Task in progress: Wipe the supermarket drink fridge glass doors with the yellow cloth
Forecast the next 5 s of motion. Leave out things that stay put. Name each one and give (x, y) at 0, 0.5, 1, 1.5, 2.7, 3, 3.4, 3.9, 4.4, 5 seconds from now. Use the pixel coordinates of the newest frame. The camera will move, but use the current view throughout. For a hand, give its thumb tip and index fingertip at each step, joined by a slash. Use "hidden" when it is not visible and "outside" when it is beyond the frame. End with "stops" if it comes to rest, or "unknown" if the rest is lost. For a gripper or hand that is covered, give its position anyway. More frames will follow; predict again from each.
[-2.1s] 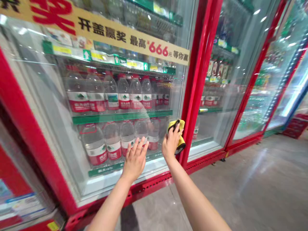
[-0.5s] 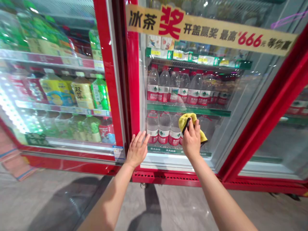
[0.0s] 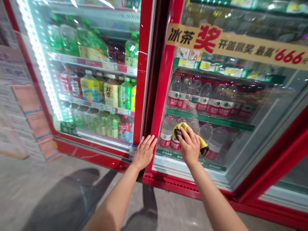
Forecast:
yellow cloth with black edge: (190, 138) (167, 123) (166, 127) (162, 151) (186, 162) (200, 148) (213, 145) (236, 153) (245, 163) (240, 163)
left hand: (151, 149)/(157, 139) (151, 146)/(157, 134) (147, 145)/(145, 133) (145, 164)/(146, 152) (166, 154)/(172, 144) (173, 148)/(179, 138) (184, 149)/(192, 140) (196, 155)/(204, 145) (205, 160)/(216, 151) (216, 163)/(228, 154)
right hand: (181, 139)/(175, 135) (162, 126)/(156, 123) (158, 134)/(149, 127) (155, 159)/(146, 153) (178, 163)/(171, 159) (194, 153)/(187, 146) (209, 151)/(204, 142) (229, 158)/(233, 145) (237, 166)/(249, 154) (236, 165)/(245, 151)

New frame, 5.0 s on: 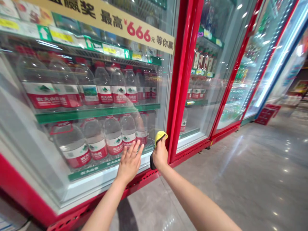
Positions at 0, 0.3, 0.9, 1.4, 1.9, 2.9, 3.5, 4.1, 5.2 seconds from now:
yellow cloth with black edge: (159, 145) (176, 114) (168, 144) (163, 154) (161, 154) (119, 167) (88, 186) (32, 174) (85, 200)
left hand: (140, 158)/(144, 145) (145, 155)/(149, 143) (139, 159)/(145, 147) (138, 161)/(144, 148) (123, 171)/(130, 158) (60, 210)/(73, 188) outside/(41, 204) outside outside/(64, 218)
right hand: (158, 148)/(159, 134) (173, 123)/(169, 113) (163, 153)/(166, 139) (157, 158)/(159, 148) (153, 157)/(155, 150) (114, 179)/(107, 169) (77, 198)/(63, 196) (13, 195)/outside (69, 221)/(62, 222)

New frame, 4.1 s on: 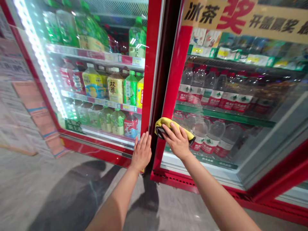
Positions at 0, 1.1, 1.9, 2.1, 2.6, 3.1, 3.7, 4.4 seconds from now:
yellow cloth with black edge: (173, 130) (178, 162) (201, 156) (204, 164) (221, 169) (237, 175) (281, 173) (247, 186)
left hand: (149, 149)/(151, 135) (156, 170)/(164, 163) (184, 159)/(192, 153) (191, 165)/(203, 160) (200, 163)/(214, 155) (210, 166)/(225, 160) (222, 170)/(236, 163) (222, 172)/(235, 165)
right hand: (166, 136)/(159, 133) (171, 168)/(166, 165) (195, 161)/(190, 158) (198, 168)/(193, 160) (213, 171)/(216, 163) (235, 171)/(239, 164) (267, 172)/(286, 172) (241, 181)/(242, 174)

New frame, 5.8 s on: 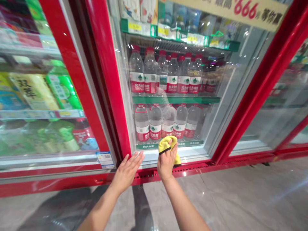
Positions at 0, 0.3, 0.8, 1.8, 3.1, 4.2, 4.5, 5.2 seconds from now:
yellow cloth with black edge: (169, 148) (158, 157) (138, 145) (157, 168) (211, 158) (228, 152) (236, 139) (279, 27)
left hand: (134, 168)/(144, 156) (127, 170)/(138, 159) (112, 168)/(111, 152) (131, 185)/(143, 174) (179, 164)/(191, 157) (187, 156)/(197, 147) (200, 151)/(209, 143) (227, 87)/(236, 69)
right hand: (162, 155)/(159, 144) (146, 164)/(145, 163) (133, 154)/(121, 150) (151, 177)/(142, 178) (206, 164)/(199, 160) (222, 155)/(215, 148) (235, 145)/(227, 137) (270, 40)/(273, 17)

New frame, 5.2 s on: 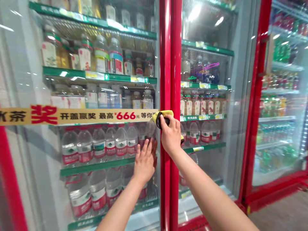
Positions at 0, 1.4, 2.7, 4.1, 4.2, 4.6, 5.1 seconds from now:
yellow cloth with black edge: (167, 123) (162, 134) (134, 114) (157, 124) (151, 126) (147, 129) (133, 132)
left hand: (151, 159)/(155, 144) (138, 148)/(133, 126) (110, 154)/(99, 133) (130, 168)/(131, 145) (126, 170)/(127, 147) (105, 183)/(104, 157) (80, 185)/(74, 159)
right hand: (165, 130)/(160, 118) (154, 141)/(145, 132) (126, 120)/(116, 109) (154, 129)/(145, 116) (148, 131)/(138, 118) (143, 134)/(131, 122) (127, 137)/(112, 130)

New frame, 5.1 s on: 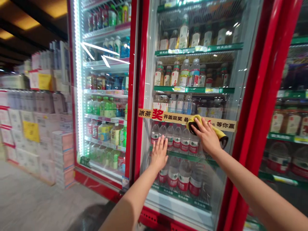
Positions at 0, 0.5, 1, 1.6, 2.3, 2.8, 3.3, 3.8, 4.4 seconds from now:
yellow cloth with black edge: (207, 130) (187, 138) (180, 153) (215, 140) (231, 124) (218, 173) (240, 137) (236, 178) (243, 144)
left hand: (166, 155)/(167, 138) (155, 156)/(156, 141) (158, 162)/(158, 146) (183, 161)/(184, 145) (199, 162)/(201, 144) (197, 169)/(202, 152) (207, 167)/(214, 152) (208, 170)/(216, 154) (215, 166)/(221, 150)
right hand: (200, 133)/(190, 125) (179, 142)/(171, 139) (173, 160)/(166, 153) (211, 144)/(202, 135) (228, 127)/(218, 116) (215, 181)/(206, 170) (235, 144)/(226, 136) (228, 182)/(221, 177) (248, 151)/(235, 141)

